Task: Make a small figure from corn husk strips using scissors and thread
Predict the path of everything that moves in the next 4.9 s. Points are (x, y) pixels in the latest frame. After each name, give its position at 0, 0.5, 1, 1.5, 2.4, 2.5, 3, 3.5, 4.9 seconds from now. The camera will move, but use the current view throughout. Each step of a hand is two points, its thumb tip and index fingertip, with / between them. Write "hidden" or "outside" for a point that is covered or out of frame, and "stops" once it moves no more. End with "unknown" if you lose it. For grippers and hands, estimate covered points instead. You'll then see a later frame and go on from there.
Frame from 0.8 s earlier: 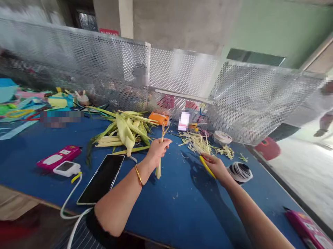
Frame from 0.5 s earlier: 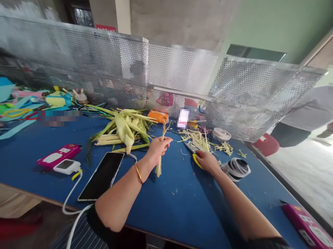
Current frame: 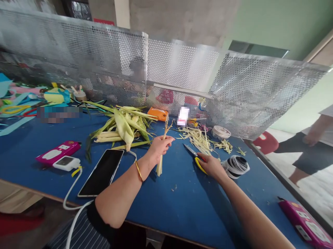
scissors with yellow and red handles: (196, 158) (194, 163) (195, 150) (203, 153) stops
tied bunch of pale corn husk strips: (162, 147) (165, 153) (175, 154) (184, 160) (193, 165) (198, 156) (194, 145) (185, 145) (186, 142)
left hand: (174, 139)/(174, 141) (175, 139)/(177, 141) (177, 140)/(184, 142) (182, 140)/(182, 143) (183, 145)/(187, 148) (185, 148)/(187, 151) (199, 165)/(197, 168) (187, 149)/(189, 155) (190, 160)/(193, 158)
right hand: (198, 160)/(197, 155) (195, 163)/(192, 157) (189, 151)/(188, 150) (182, 157)/(182, 163) (188, 155)/(182, 149) (194, 150)/(186, 146) (193, 149)/(192, 158) (198, 147)/(199, 155) (198, 146)/(199, 148)

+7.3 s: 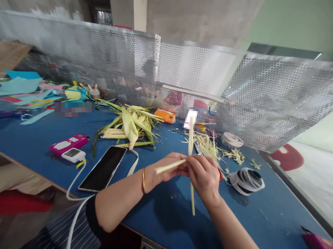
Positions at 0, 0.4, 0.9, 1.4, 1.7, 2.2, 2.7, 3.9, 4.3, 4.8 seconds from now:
tied bunch of pale corn husk strips: (188, 160) (183, 159) (180, 158) (179, 153) (179, 152) (178, 153) (191, 168) (179, 159) (182, 162) (189, 162)
left hand: (198, 164)/(194, 166) (187, 158)/(189, 157) (190, 155)/(195, 156) (183, 149)/(187, 148) (184, 149)/(188, 150) (182, 150)/(186, 153) (201, 168)/(199, 174) (184, 150)/(188, 154) (189, 155)/(190, 159) (191, 158)/(197, 162)
right hand: (191, 160)/(186, 160) (189, 165)/(181, 162) (184, 168)/(178, 164) (186, 163)/(189, 169) (188, 162)/(192, 172) (191, 164)/(192, 173) (198, 156)/(196, 155) (177, 178)/(170, 175) (180, 174)/(173, 176) (191, 157)/(191, 163)

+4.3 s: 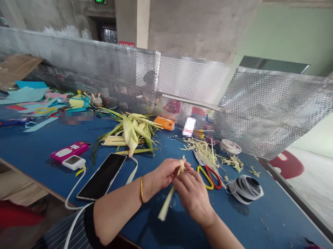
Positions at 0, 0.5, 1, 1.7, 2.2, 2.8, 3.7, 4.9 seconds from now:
tied bunch of pale corn husk strips: (181, 170) (187, 170) (181, 161) (193, 173) (189, 168) (189, 166) (190, 170) (192, 170)
left hand: (187, 163)/(188, 167) (190, 165)/(195, 170) (181, 152)/(185, 158) (201, 177)/(196, 190) (193, 166)/(194, 173) (193, 166)/(192, 172) (196, 173)/(196, 174) (195, 172)/(196, 177)
right hand: (179, 182)/(172, 184) (189, 165)/(189, 171) (192, 173)/(185, 162) (193, 168)/(196, 176) (200, 168)/(193, 164) (198, 164)/(196, 168) (191, 169)/(190, 172) (194, 169)/(197, 171)

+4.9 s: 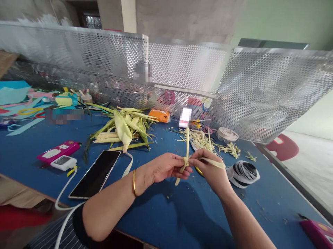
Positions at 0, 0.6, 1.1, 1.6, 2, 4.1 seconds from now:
tied bunch of pale corn husk strips: (187, 161) (187, 163) (185, 158) (185, 160) (184, 158) (179, 156)
right hand: (189, 160)/(192, 161) (186, 159)/(190, 159) (210, 145)/(203, 146) (219, 144)/(207, 140) (196, 155)/(192, 157) (172, 179)/(169, 179)

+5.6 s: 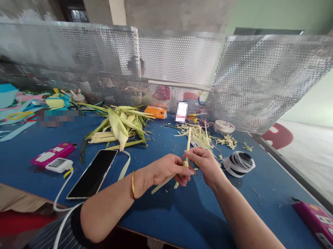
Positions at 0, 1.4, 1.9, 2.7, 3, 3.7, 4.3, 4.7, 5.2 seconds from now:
tied bunch of pale corn husk strips: (186, 163) (174, 152) (177, 155) (178, 159) (182, 164) (184, 164) (179, 152) (178, 149) (179, 147)
left hand: (196, 173)/(194, 175) (179, 145)/(182, 146) (180, 146)/(184, 148) (185, 156)/(183, 162) (190, 159)/(188, 169) (189, 162)/(189, 170) (184, 152)/(185, 154) (182, 149)/(185, 150) (183, 152)/(187, 150)
right hand: (183, 151)/(185, 160) (173, 171)/(180, 182) (183, 154)/(185, 160) (190, 150)/(188, 155) (182, 151)/(184, 159) (186, 150)/(186, 155) (181, 158)/(185, 166) (187, 156)/(188, 162) (175, 163)/(173, 164)

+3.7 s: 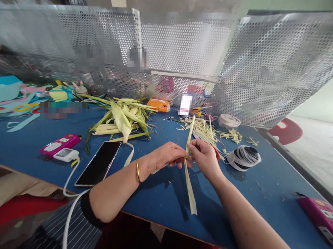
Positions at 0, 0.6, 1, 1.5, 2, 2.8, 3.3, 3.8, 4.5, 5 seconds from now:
tied bunch of pale corn husk strips: (187, 156) (182, 145) (181, 142) (182, 140) (182, 141) (183, 144) (184, 149) (181, 146) (177, 139) (192, 163)
left hand: (192, 154)/(192, 163) (188, 144)/(188, 147) (185, 141)/(188, 143) (186, 145)/(191, 142) (185, 145)/(190, 142) (188, 142)/(191, 146) (190, 147)/(189, 153) (187, 148)/(188, 148) (182, 137)/(182, 139) (196, 168)/(194, 174)
right hand: (189, 143)/(189, 148) (184, 150)/(188, 159) (190, 149)/(191, 155) (178, 155)/(175, 156) (177, 159)/(173, 164) (192, 139)/(191, 146) (190, 139)/(191, 149) (179, 157)/(184, 171) (194, 145)/(195, 153) (185, 152)/(186, 155)

